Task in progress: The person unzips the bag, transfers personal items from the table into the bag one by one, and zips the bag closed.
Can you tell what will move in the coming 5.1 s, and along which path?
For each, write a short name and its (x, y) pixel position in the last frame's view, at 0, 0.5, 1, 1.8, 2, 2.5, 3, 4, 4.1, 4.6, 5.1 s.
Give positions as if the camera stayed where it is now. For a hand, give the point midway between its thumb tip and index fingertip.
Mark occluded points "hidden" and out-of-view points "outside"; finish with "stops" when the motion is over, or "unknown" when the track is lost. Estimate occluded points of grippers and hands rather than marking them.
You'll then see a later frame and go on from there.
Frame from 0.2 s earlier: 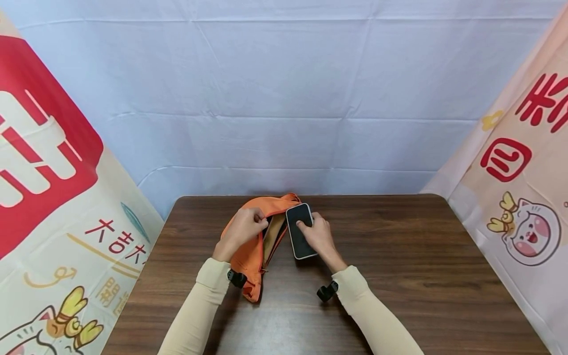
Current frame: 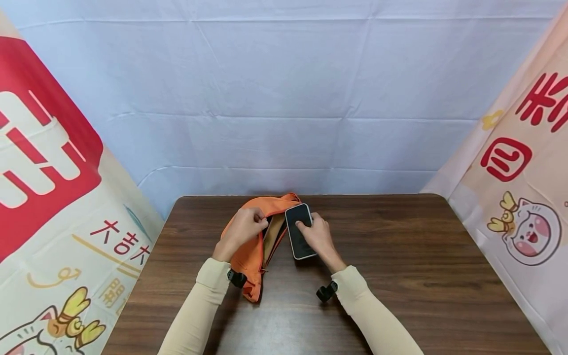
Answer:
black smartphone in a white case: (301, 232) (298, 233) (295, 233) (293, 233) (292, 234) (289, 236) (285, 237) (279, 237) (278, 236) (275, 238) (273, 238)
right hand: (308, 219) (306, 219) (303, 219) (300, 221) (299, 221) (296, 223) (293, 224) (288, 226) (288, 227) stops

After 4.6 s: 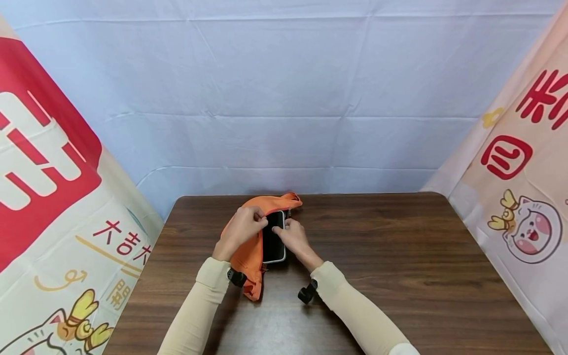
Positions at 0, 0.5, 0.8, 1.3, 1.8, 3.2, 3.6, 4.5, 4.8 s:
right hand: (285, 228) (283, 228) (281, 227) (279, 228) (279, 229) (275, 230) stops

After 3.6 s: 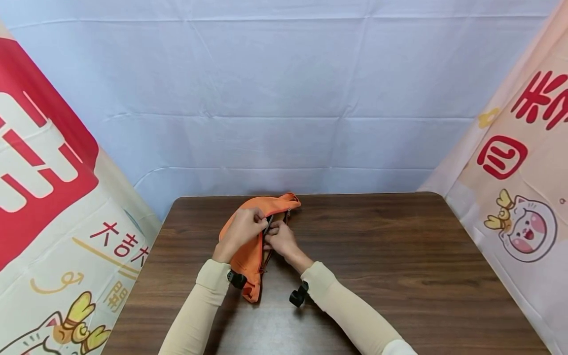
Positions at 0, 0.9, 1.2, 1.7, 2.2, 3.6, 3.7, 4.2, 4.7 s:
left hand: (272, 222) (273, 223) (273, 222) (274, 224) (277, 229) (248, 239) (243, 241) (234, 247) (236, 257)
right hand: (274, 231) (272, 232) (272, 231) (273, 230) (284, 226) (298, 208) (297, 206) (295, 204) (292, 202)

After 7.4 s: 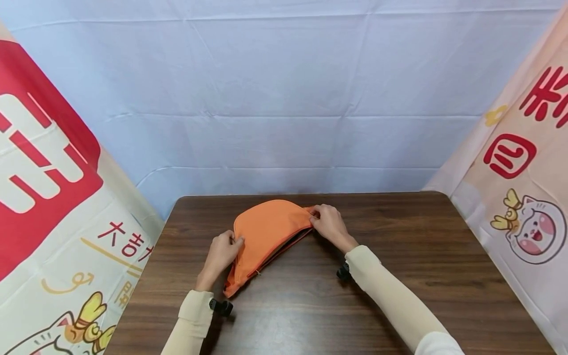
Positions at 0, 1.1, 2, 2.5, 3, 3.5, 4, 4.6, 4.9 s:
orange waist bag: (268, 232) (280, 228) (290, 224) stops
left hand: (247, 242) (258, 229) (268, 220) (272, 216) (274, 215) (272, 211) (292, 217) (322, 233) (331, 238)
right hand: (316, 215) (331, 221) (343, 226) (346, 228) (349, 229) (351, 228) (346, 230) (347, 235) (348, 239)

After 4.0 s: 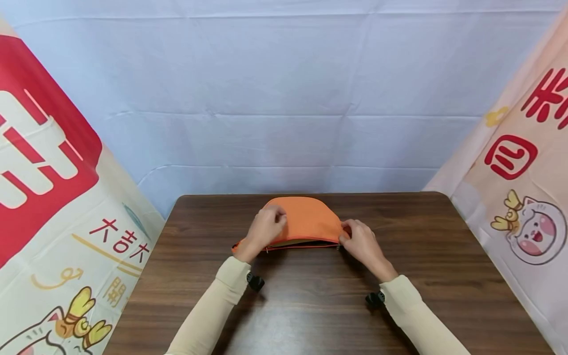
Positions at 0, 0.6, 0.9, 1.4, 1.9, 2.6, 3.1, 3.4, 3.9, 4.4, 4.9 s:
left hand: (292, 216) (323, 232) (331, 237) (338, 247) (340, 247) (341, 242) (340, 239) (341, 241) (341, 241) (338, 240) (331, 243)

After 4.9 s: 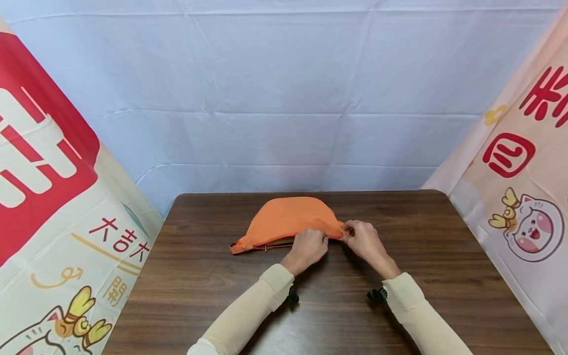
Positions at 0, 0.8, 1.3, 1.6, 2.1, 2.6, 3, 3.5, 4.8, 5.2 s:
left hand: (331, 241) (314, 243) (309, 242) (306, 243) (303, 242) (297, 243) (295, 243) (290, 244) (259, 244) (257, 244)

